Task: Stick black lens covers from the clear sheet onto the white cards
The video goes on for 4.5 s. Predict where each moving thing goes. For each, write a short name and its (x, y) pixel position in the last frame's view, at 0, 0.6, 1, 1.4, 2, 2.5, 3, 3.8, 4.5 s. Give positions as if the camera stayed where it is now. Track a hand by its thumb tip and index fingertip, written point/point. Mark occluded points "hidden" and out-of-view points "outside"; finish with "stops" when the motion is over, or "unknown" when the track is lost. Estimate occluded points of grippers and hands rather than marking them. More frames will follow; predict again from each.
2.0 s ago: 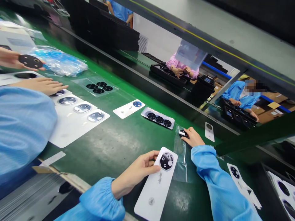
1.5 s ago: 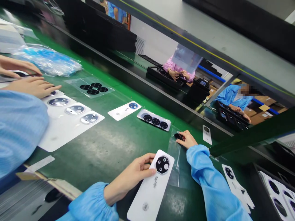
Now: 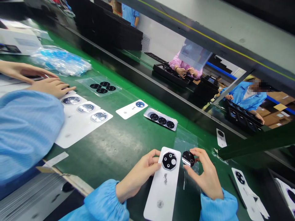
round black lens cover: (188, 159) (188, 159) (187, 160) (184, 160) (171, 164) stops
right hand: (187, 165)/(190, 155) (186, 166)/(190, 155) (186, 166)/(190, 155) (182, 167)/(186, 155) (171, 171)/(173, 159) (172, 171)/(172, 159) (172, 171)/(172, 159) (172, 171)/(173, 159) (172, 173)/(173, 162)

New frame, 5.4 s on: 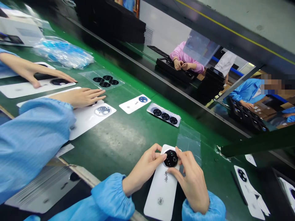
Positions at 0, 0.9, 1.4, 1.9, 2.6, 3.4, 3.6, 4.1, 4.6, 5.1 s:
white phone-shaped card: (163, 182) (160, 183) (157, 182) (156, 182) (158, 185) (157, 185) (158, 187) (164, 192) (166, 187) (166, 183)
round black lens cover: (171, 158) (168, 159) (167, 159) (167, 159) (170, 162) (170, 161) (171, 164) (174, 171) (178, 165) (177, 162)
left hand: (170, 154)/(164, 156) (168, 154)/(167, 157) (166, 151)/(166, 156) (166, 150)/(167, 155) (171, 156)/(170, 154) (175, 167)/(171, 154) (176, 171)/(172, 155) (180, 160)/(168, 164) (182, 173)/(178, 161) (175, 159)/(168, 163)
right hand: (172, 165)/(174, 149) (179, 175)/(178, 158) (179, 175)/(178, 158) (178, 175)/(176, 160) (179, 164)/(176, 169) (177, 166)/(176, 166) (177, 165)/(175, 169) (179, 162)/(183, 174) (185, 160)/(181, 166) (183, 162)/(179, 167)

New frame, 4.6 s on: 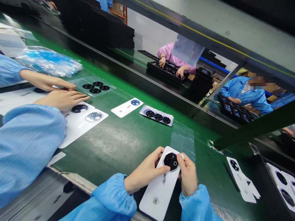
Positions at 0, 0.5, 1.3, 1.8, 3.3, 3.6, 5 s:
white phone-shaped card: (160, 183) (160, 179) (157, 188) (154, 187) (187, 152) (199, 118) (213, 128)
round black lens cover: (171, 161) (170, 158) (161, 163) (160, 162) (182, 135) (199, 113) (211, 123)
left hand: (173, 167)/(170, 158) (167, 155)/(161, 160) (164, 151)/(158, 158) (163, 149)/(156, 157) (160, 147)/(161, 142) (171, 175)/(179, 161) (173, 120)/(172, 124)
right hand: (177, 156)/(175, 162) (176, 158)/(173, 164) (173, 161)/(171, 172) (168, 170)/(169, 178) (196, 155)/(194, 152) (202, 119)/(201, 119) unknown

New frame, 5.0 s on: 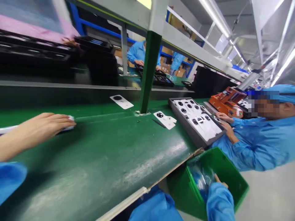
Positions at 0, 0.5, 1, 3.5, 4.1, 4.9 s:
clear sheet of six black lens covers: hidden (20, 131) outside (99, 137) stops
left hand: (52, 123)/(64, 127) (44, 127)/(49, 120) outside unknown

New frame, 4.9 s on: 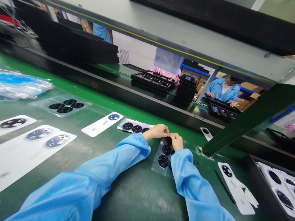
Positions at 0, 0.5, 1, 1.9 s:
left hand: (170, 134)/(170, 132) (171, 135)/(170, 132) (168, 130)/(168, 127) (176, 137)/(176, 134)
right hand: (169, 132)/(169, 131) (169, 132)/(170, 131) (170, 134)/(170, 133) (175, 148)/(174, 151)

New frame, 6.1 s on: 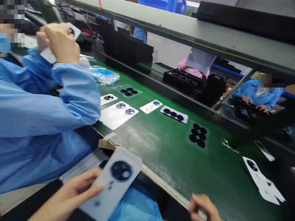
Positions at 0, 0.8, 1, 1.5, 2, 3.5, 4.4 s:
white phone-shaped card: hidden (171, 161) (165, 156) (163, 153) stops
white phone-shaped card: hidden (180, 164) (180, 168) (185, 168) (182, 165) stops
white phone-shaped card: (111, 185) (190, 175) (192, 175) (206, 182) (210, 184) (224, 193) (226, 180)
left hand: (103, 189)/(104, 186) (176, 153)/(170, 156) (167, 148)/(164, 148) (181, 175)/(186, 166) (200, 197)/(202, 181) (201, 170)/(204, 166) (174, 144)/(176, 144)
right hand: (174, 179)/(176, 166) (197, 157)/(194, 155) (198, 157)/(196, 155) (209, 162)/(206, 162) (212, 164)/(214, 165) (230, 182)/(220, 171) (193, 156)/(188, 153)

